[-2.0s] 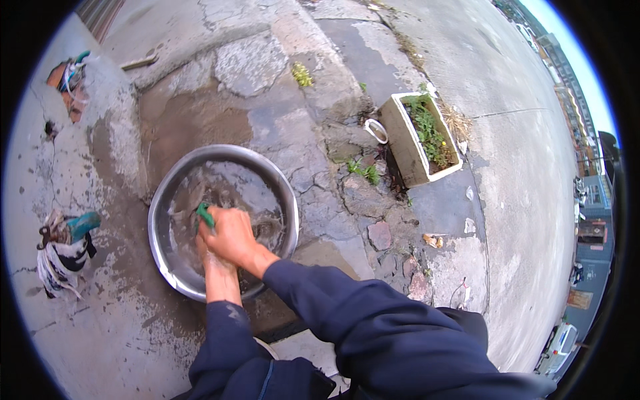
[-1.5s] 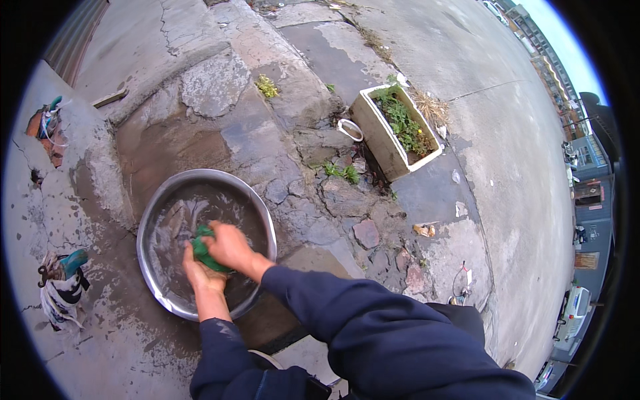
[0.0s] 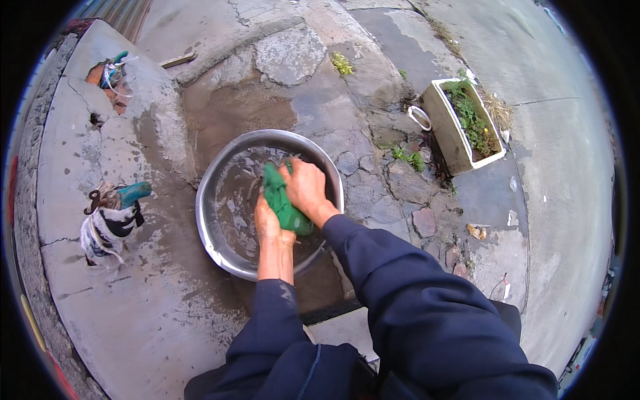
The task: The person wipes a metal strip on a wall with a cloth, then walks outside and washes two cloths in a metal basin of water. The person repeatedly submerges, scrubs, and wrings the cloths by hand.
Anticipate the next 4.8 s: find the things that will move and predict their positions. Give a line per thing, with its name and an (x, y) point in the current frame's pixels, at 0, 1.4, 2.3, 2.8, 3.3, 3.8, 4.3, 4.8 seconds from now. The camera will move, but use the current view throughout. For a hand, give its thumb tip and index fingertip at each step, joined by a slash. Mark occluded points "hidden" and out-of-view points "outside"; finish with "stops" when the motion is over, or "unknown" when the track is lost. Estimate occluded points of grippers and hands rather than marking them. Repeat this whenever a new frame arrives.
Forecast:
green cloth: (283, 202) (260, 207) (271, 210) (294, 227) (279, 214) (287, 223) (280, 212) (288, 225)
grey cloth: (247, 176) (247, 176) (247, 176) (246, 199) (261, 188) (239, 207) (269, 180) (241, 208)
left hand: (257, 187)/(276, 179) (248, 205)/(266, 197) (240, 201)/(253, 202) (233, 205)/(250, 200) (241, 203)/(243, 206) (231, 209)/(250, 200) (241, 198)/(246, 202) (228, 203)/(246, 196)
right hand: (277, 166)/(288, 167) (252, 217)/(267, 209) (272, 192)/(287, 178) (232, 226)/(243, 223) (278, 179)/(295, 156) (224, 238)/(235, 231) (281, 174)/(299, 159) (225, 242)/(233, 231)

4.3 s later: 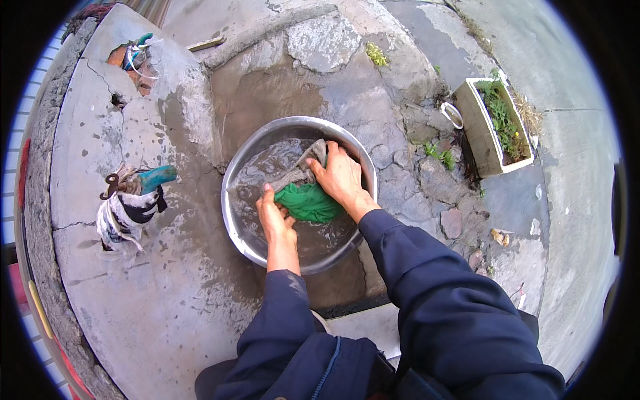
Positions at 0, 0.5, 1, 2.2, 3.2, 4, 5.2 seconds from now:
green cloth: (308, 202) (316, 216) (306, 199) (280, 185) (293, 186) (269, 183) (253, 173)
grey cloth: (302, 168) (273, 196) (299, 161) hidden hidden (323, 176) (287, 182)
left hand: (268, 185)/(273, 189) (254, 189)/(273, 183) (269, 163)/(260, 169) (257, 166)/(273, 157) (270, 168)/(275, 168) (222, 123)/(234, 124) (202, 94)/(232, 85)
right hand: (311, 163)/(331, 148) (250, 230)/(259, 219) (312, 155)/(331, 155) (300, 165)/(303, 132) (297, 168)/(306, 167) (324, 191)/(327, 154) (304, 161)/(305, 158)

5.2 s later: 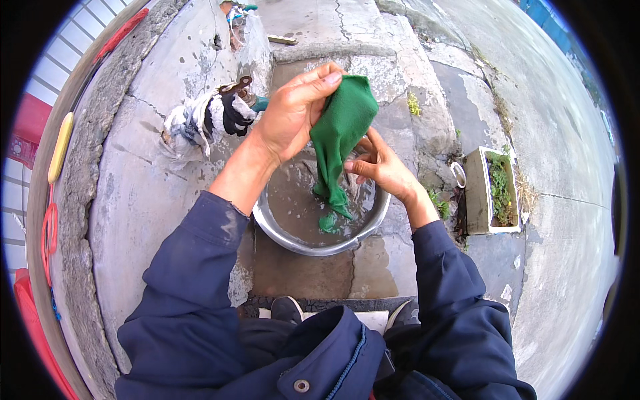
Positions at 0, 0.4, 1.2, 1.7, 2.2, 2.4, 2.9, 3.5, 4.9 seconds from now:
green cloth: (340, 135) (342, 156) (335, 153) (295, 201) (321, 202) (332, 188) (305, 208) (327, 189) (356, 191)
left hand: (335, 70)/(353, 76) (345, 100)/(340, 106) (339, 111)/(347, 107) (308, 145)/(302, 128) (309, 146)/(305, 137) (311, 146)/(309, 140) (313, 154)/(317, 150) (317, 153)/(322, 155) (314, 169)/(332, 175)
right hand: (351, 155)/(349, 155) (383, 118)/(382, 133) (346, 202)/(348, 191) (303, 236)/(299, 228) (344, 183)/(343, 181) (321, 216)/(323, 211) (319, 223)/(320, 215) (343, 201)/(343, 195) (338, 175)/(343, 184)

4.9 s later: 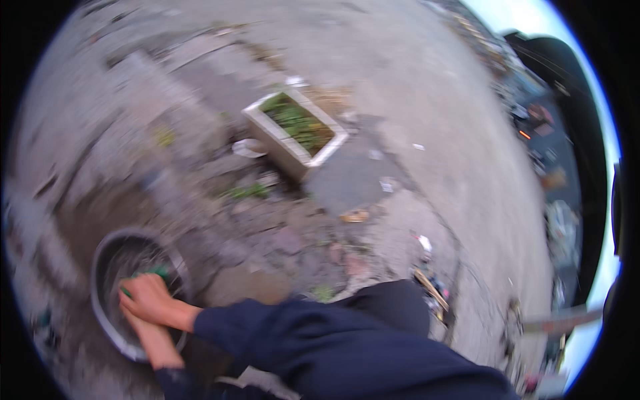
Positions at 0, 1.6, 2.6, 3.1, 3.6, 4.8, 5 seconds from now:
green cloth: (157, 273) (118, 323) (131, 322) (137, 321) (166, 303) (121, 305) (115, 305)
grey cloth: hidden (127, 299) (126, 303) (129, 303) hidden (126, 293) (113, 314)
left hand: (125, 283)/(141, 271) (131, 310)/(141, 300) (130, 304)/(141, 303) (144, 311)/(143, 318) (130, 299)/(129, 300) (134, 313)/(144, 305) (125, 314)/(130, 297)
right hand: (122, 292)/(134, 291) (143, 334)/(154, 330) (141, 333)/(143, 332) (141, 281)/(154, 262) (108, 313)/(118, 306) (136, 296)/(137, 287) (126, 334)/(135, 321)

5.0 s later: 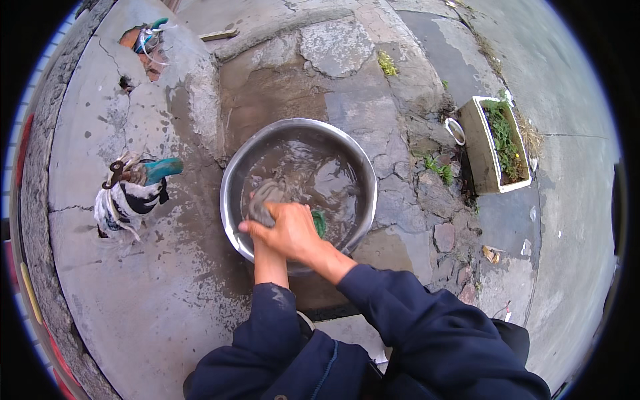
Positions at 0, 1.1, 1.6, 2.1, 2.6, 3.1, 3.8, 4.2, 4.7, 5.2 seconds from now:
grey cloth: (265, 203) (258, 208) (286, 183) (271, 203) (290, 185) (280, 182) (259, 199) (310, 196) (266, 197) (306, 193)
left hand: (253, 198)/(271, 186) (251, 192)/(266, 184) (261, 184)/(243, 185) (258, 195)/(281, 180) (259, 183)/(259, 189) (263, 182)/(279, 180) (239, 191)/(267, 182) (282, 172)/(300, 168) (244, 198)/(270, 188) (279, 173)/(290, 170)
right hand: (251, 225)/(268, 216) (243, 228)/(259, 220) (315, 174)/(325, 161) (256, 212)/(267, 213) (304, 178)/(319, 174) (257, 195)/(268, 197) (244, 218)/(255, 207) (310, 151)/(321, 151) (257, 214)/(267, 205) (315, 155)/(325, 148)

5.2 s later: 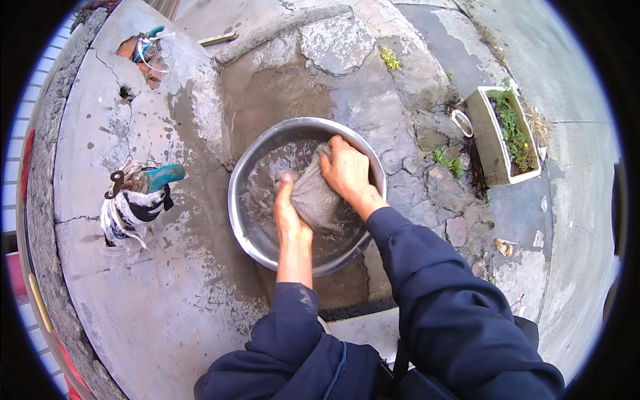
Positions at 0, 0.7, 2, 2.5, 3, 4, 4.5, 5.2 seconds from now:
green cloth: (320, 211) (320, 211) (270, 222) (216, 106) hidden (265, 200) (252, 233) (242, 259)
grey cloth: (314, 194) (276, 183) (318, 186) (337, 191) stops
left hand: (285, 175)/(297, 171) (262, 192)/(287, 182) (278, 167)/(281, 171) (110, 4)/(110, 4) unknown
right hand: (321, 155)/(331, 147) (259, 198)/(276, 190) (313, 135)/(313, 97) (328, 228)/(333, 201) (284, 204)/(274, 169) (306, 208)/(304, 196) (304, 195)/(303, 184) (298, 215)/(291, 208)

